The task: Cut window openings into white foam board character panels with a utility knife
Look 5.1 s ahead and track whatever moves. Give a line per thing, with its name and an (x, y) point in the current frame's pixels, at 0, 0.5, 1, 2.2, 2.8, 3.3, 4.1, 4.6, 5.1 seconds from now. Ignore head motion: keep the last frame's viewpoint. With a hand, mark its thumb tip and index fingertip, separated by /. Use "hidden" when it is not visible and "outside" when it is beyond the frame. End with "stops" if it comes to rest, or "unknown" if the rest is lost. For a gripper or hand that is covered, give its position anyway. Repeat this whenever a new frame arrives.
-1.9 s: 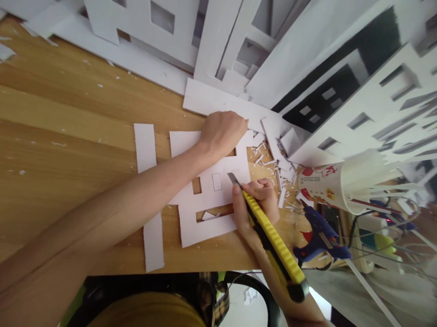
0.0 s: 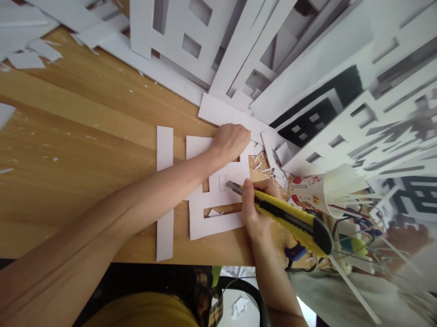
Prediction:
yellow and black utility knife: hidden (266, 231) (265, 243) (264, 222) (273, 203) (274, 198) (276, 204) (277, 181) (285, 217)
left hand: (245, 133)/(239, 140) (243, 132)/(239, 139) (243, 132)/(239, 139) (251, 133)/(237, 140) (253, 132)/(237, 137) (251, 131)/(239, 137) (249, 130)/(239, 136) (256, 137)/(236, 139) (258, 143)/(234, 138)

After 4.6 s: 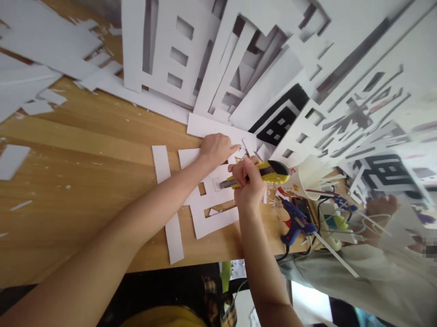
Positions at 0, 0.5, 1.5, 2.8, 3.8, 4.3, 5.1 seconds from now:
yellow and black utility knife: (256, 175) (268, 201) (264, 178) (342, 266) (265, 236) (243, 225) (233, 227)
white foam board character panel: (203, 189) (203, 189) (203, 189) (215, 193) (211, 198) stops
left hand: (238, 144)/(222, 147) (240, 148)/(220, 147) (239, 147)/(218, 148) (201, 138)/(200, 133) (221, 195)/(217, 178) (243, 153)/(231, 153) (248, 159)/(232, 156)
right hand: (243, 156)/(248, 175) (255, 183)/(257, 204) (247, 160)/(253, 181) (383, 258)/(342, 245) (259, 219)/(260, 206) (235, 200)/(238, 196) (228, 199)/(227, 195)

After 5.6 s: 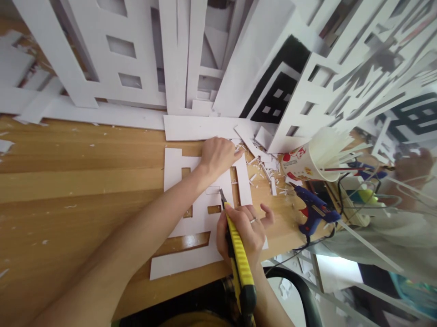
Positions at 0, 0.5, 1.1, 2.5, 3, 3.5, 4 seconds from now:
yellow and black utility knife: (237, 252) (246, 243) (244, 241) (308, 267) (245, 224) (234, 227) (230, 224)
white foam board character panel: (209, 212) (209, 212) (209, 212) (209, 212) (210, 212) (202, 226) (202, 231)
left hand: (243, 148)/(225, 153) (246, 147)/(227, 153) (243, 147)/(229, 155) (240, 146)/(226, 155) (219, 189)/(226, 155) (203, 203)/(210, 159) unknown
right hand: (228, 211)/(226, 215) (232, 214)/(233, 213) (230, 211)/(229, 210) (275, 225)/(289, 212) (240, 200)/(242, 186) (231, 206)/(229, 193) (231, 208)/(225, 193)

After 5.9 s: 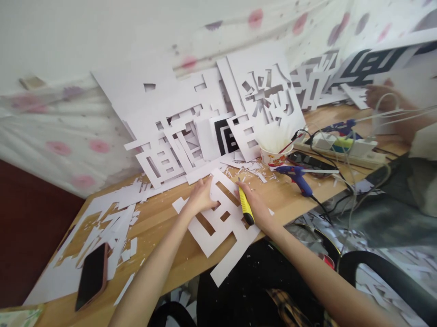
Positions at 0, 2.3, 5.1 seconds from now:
yellow and black utility knife: (245, 204) (267, 204) hidden
white foam board character panel: (223, 217) (224, 205) (194, 228)
left hand: (219, 204)/(213, 178) (250, 212)/(254, 205) (157, 236)/(158, 238)
right hand: (237, 192)/(234, 184) (254, 187)/(254, 178) unknown

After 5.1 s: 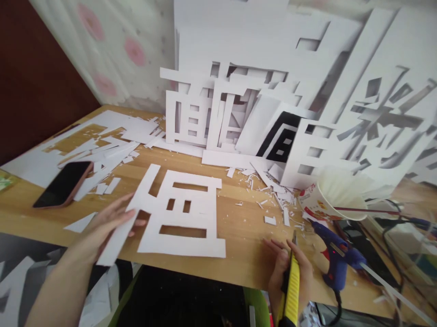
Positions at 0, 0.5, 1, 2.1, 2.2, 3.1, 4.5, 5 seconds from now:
yellow and black utility knife: hidden hidden hidden (309, 293) (294, 283) (252, 234) (257, 271) (259, 275)
white foam board character panel: (178, 209) (171, 268) (214, 212) (211, 220) stops
left hand: (134, 199)/(137, 196) (128, 230)/(138, 221) (178, 200)/(181, 190) (263, 186)/(256, 192) (273, 189)/(264, 192) (270, 195)/(274, 198) (270, 193)/(275, 194) (269, 192)/(275, 193)

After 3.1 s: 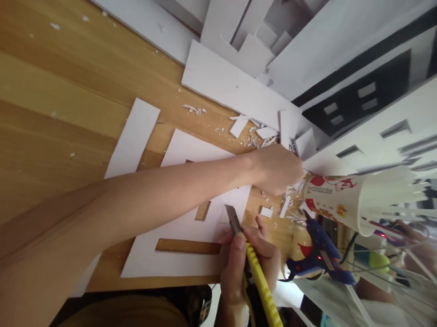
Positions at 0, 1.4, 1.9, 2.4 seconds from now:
yellow and black utility knife: (254, 272) (238, 294) (237, 296) hidden
right hand: (239, 234)/(241, 233) (226, 235)/(224, 248) (230, 241)/(226, 258) unknown

